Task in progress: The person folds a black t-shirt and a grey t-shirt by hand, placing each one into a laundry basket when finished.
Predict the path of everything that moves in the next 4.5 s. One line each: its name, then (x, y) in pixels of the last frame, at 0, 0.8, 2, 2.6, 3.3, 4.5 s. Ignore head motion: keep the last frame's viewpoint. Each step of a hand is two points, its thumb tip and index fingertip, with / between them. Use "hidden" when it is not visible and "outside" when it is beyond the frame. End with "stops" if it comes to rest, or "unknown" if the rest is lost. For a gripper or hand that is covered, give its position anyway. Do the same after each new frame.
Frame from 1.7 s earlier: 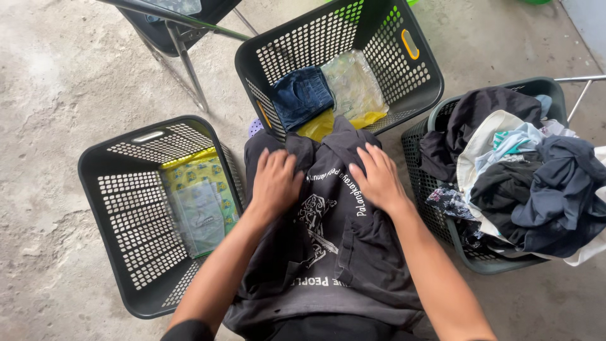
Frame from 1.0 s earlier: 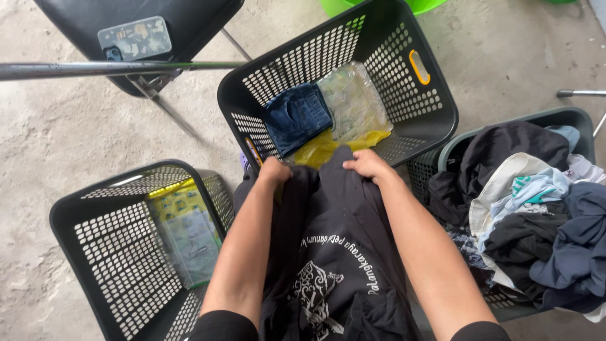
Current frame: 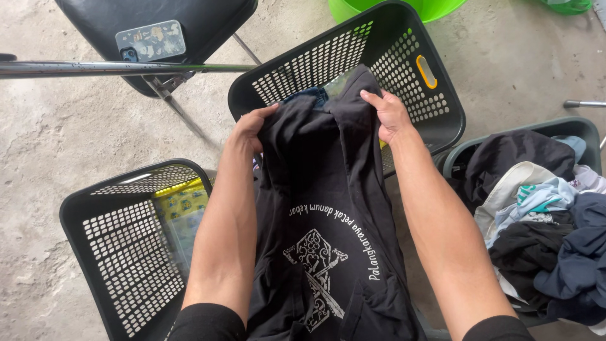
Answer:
black printed t-shirt: (324, 223) (323, 242) (317, 290) (316, 290) (320, 287) (320, 265)
left hand: (273, 99)/(283, 108) (266, 153)/(268, 146) (267, 249)/(280, 230) (272, 274)/(280, 244) (268, 210)/(259, 209) (259, 166)/(258, 162)
right hand: (364, 93)/(359, 88) (386, 154)/(385, 143) (363, 257)/(351, 239) (351, 272)/(345, 251) (370, 215)/(377, 203) (380, 171)/(379, 168)

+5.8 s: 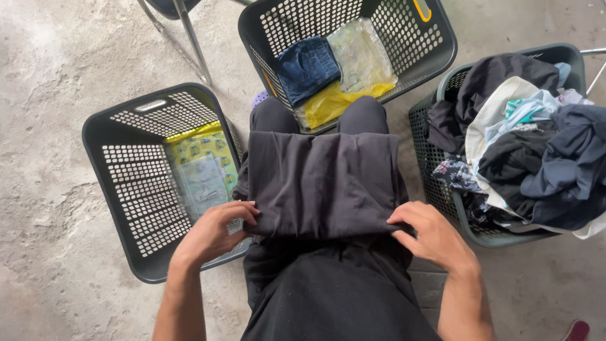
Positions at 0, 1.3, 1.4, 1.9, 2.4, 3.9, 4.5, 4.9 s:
black printed t-shirt: (323, 186) (325, 196) (324, 194) (322, 191) (324, 191) (328, 197) (330, 151) (324, 170)
left hand: (253, 236)/(255, 221) (264, 221)/(249, 226) (256, 221)/(240, 226) (305, 191)/(292, 164) (258, 170)/(232, 150) (274, 195)/(263, 172) (252, 174)/(254, 162) (242, 181)/(242, 160)
right hand: (395, 232)/(393, 218) (390, 215)/(409, 222) (396, 216)/(415, 223) (345, 195)/(353, 167) (381, 183)/(400, 159) (373, 189)/(379, 154) (405, 171)/(405, 160) (414, 170)/(412, 157)

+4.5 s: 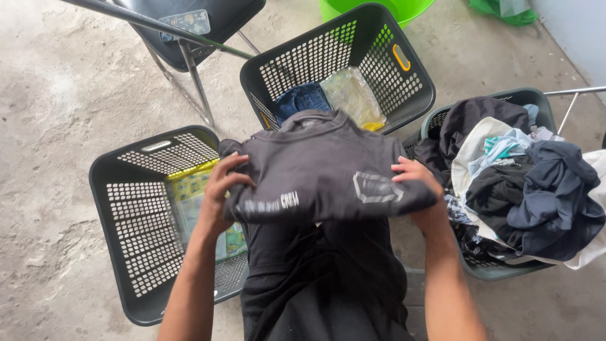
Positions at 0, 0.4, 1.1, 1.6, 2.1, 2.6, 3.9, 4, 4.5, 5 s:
black printed t-shirt: (324, 172) (319, 191) (321, 194) (322, 183) (346, 95) (361, 91) (364, 85) stops
blue-grey t-shirt: (556, 196) (556, 196) (556, 196) (556, 196) (556, 196) (556, 196) (556, 196) (556, 196) (556, 196) (583, 183)
left hand: (251, 195)/(253, 184) (241, 204)/(241, 183) (259, 183)/(245, 181) (283, 177)/(273, 162) (315, 87)/(303, 74) (336, 72)/(339, 58) (345, 87)/(345, 92) (345, 85)/(348, 90) (449, 130)/(458, 137) (452, 149)/(452, 142)
right hand: (394, 191)/(393, 179) (404, 190)/(401, 178) (371, 186)/(390, 177) (368, 180)/(380, 168) (382, 102)/(394, 96) (366, 110)/(372, 114) (345, 95)/(346, 93) (354, 87)/(352, 82) (484, 132)/(502, 127) (572, 155)/(581, 162)

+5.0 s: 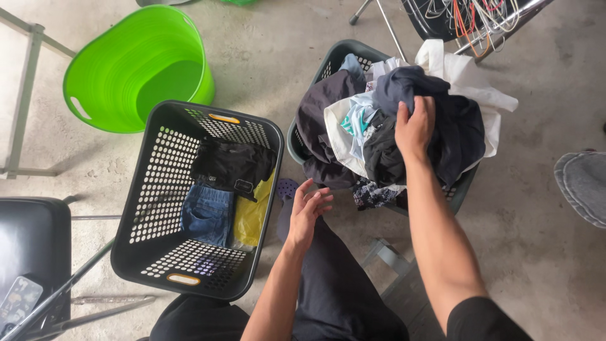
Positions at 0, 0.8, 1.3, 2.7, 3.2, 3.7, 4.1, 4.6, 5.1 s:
blue-grey t-shirt: (431, 112) (235, 268) (230, 270) (161, 264) (181, 277) (247, 294) (248, 296) (252, 300) (247, 304)
left hand: (317, 194)/(315, 180) (242, 261)/(229, 238) (174, 311)/(161, 301) outside/(33, 330) outside outside outside outside outside
right hand: (400, 105)/(411, 103) (274, 270)/(274, 242) (235, 258)/(223, 255) (228, 185)/(213, 177) (258, 227)/(242, 222) (312, 301)/(306, 278) (318, 305)/(317, 295) outside (307, 294)/(298, 276)

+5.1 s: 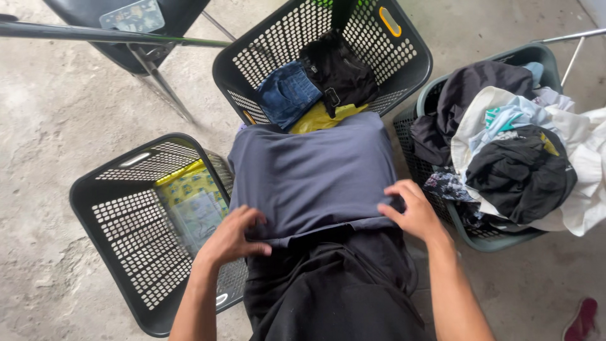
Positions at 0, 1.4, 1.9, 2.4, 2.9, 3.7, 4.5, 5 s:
left hand: (266, 245)/(258, 221) (189, 177)/(198, 161) (217, 165)/(209, 153) (295, 195)/(296, 176) (299, 198)/(297, 188) (255, 186)/(245, 192) (242, 208)/(222, 198) (259, 208)/(246, 197)
right hand: (380, 210)/(385, 192) (418, 178)/(409, 179) (423, 168)/(448, 147) (362, 190)/(366, 166) (358, 207)/(356, 191) (392, 182)/(399, 185) (397, 205)/(403, 199) (395, 205)/(405, 199)

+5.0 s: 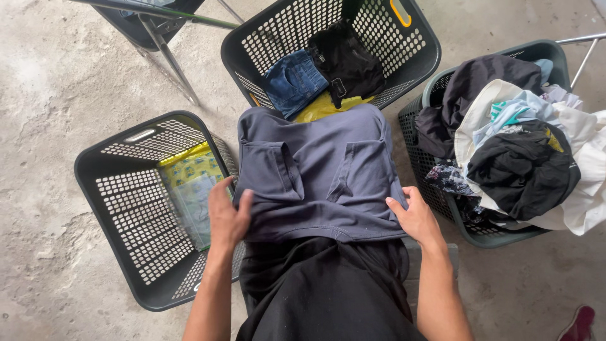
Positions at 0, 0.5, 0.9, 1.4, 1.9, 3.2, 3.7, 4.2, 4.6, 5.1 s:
blue-grey t-shirt: (317, 175) (312, 180) (313, 181) (312, 163) (311, 164) (320, 176) (322, 170) (332, 170) (342, 157) (338, 155)
left hand: (254, 197)/(241, 185) (225, 216)/(217, 214) (238, 209)/(229, 201) (317, 211)/(317, 199) (317, 229)/(318, 221) (265, 108)/(259, 113) (266, 90)/(259, 91) (285, 85)/(280, 86) (275, 69)/(268, 70) (277, 66)/(272, 67)
right hand: (389, 199)/(400, 194) (394, 205)/(408, 196) (393, 202)/(404, 190) (336, 217)/(330, 200) (329, 228)/(327, 222) (367, 124)/(376, 117) (372, 122)/(379, 105) (381, 125)/(390, 106) (410, 127)/(422, 110) (404, 128)/(415, 111)

